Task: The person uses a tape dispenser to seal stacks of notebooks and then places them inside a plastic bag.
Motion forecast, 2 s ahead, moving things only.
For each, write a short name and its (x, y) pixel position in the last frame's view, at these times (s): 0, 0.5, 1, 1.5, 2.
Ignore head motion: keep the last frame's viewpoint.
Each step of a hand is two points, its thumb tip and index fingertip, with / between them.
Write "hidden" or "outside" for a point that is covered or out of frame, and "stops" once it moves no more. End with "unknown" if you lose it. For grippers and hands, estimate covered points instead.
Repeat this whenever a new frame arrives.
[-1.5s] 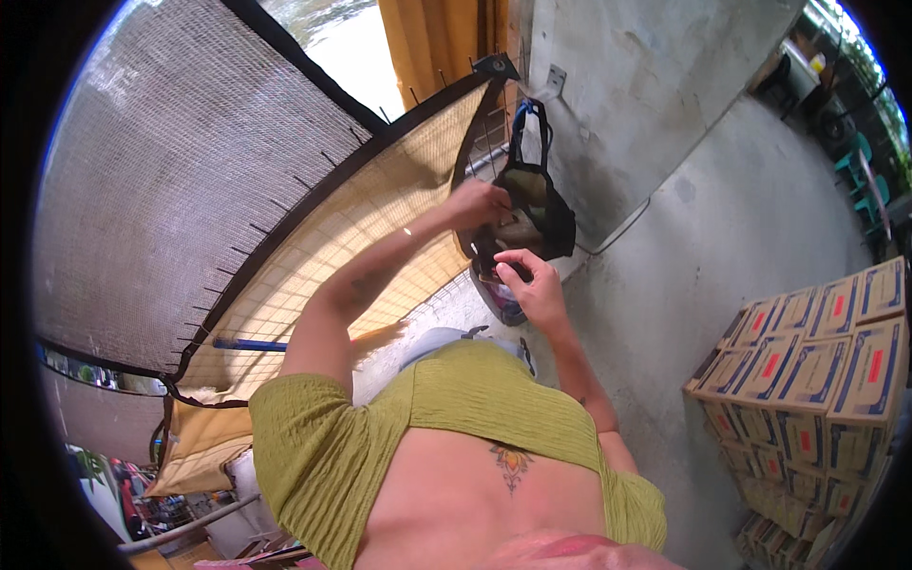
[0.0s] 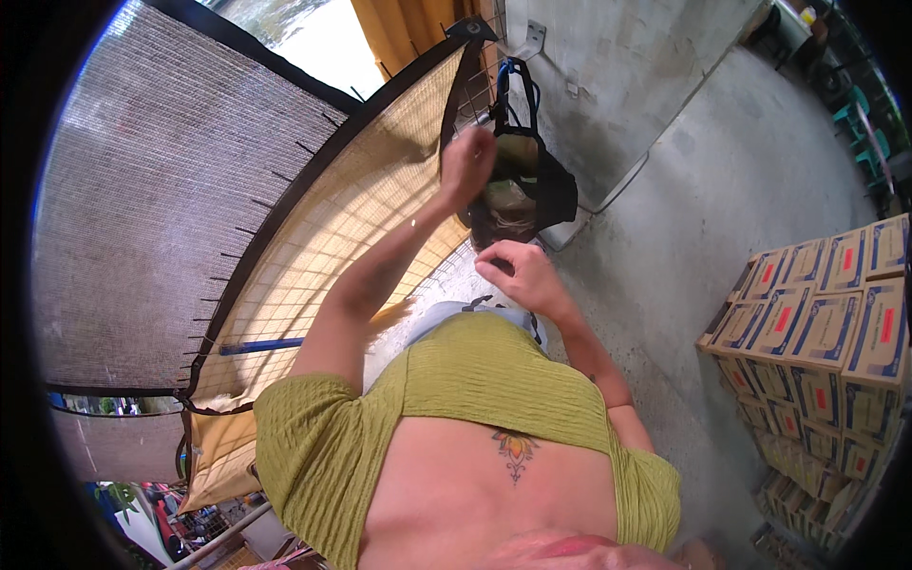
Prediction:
black and olive bag: (520, 188) (519, 184) (511, 180) (504, 169) (502, 167)
white charger with cable: hidden hidden (467, 145) (478, 203) (485, 236)
left hand: (498, 152)/(497, 146) (510, 231)/(501, 228) (432, 145)/(447, 126) (426, 231)/(424, 216) (481, 202)/(486, 215)
right hand: (482, 268)/(483, 260) (478, 288)/(484, 283) (497, 224)/(500, 214) (483, 220)/(481, 203) (488, 160)/(485, 156)

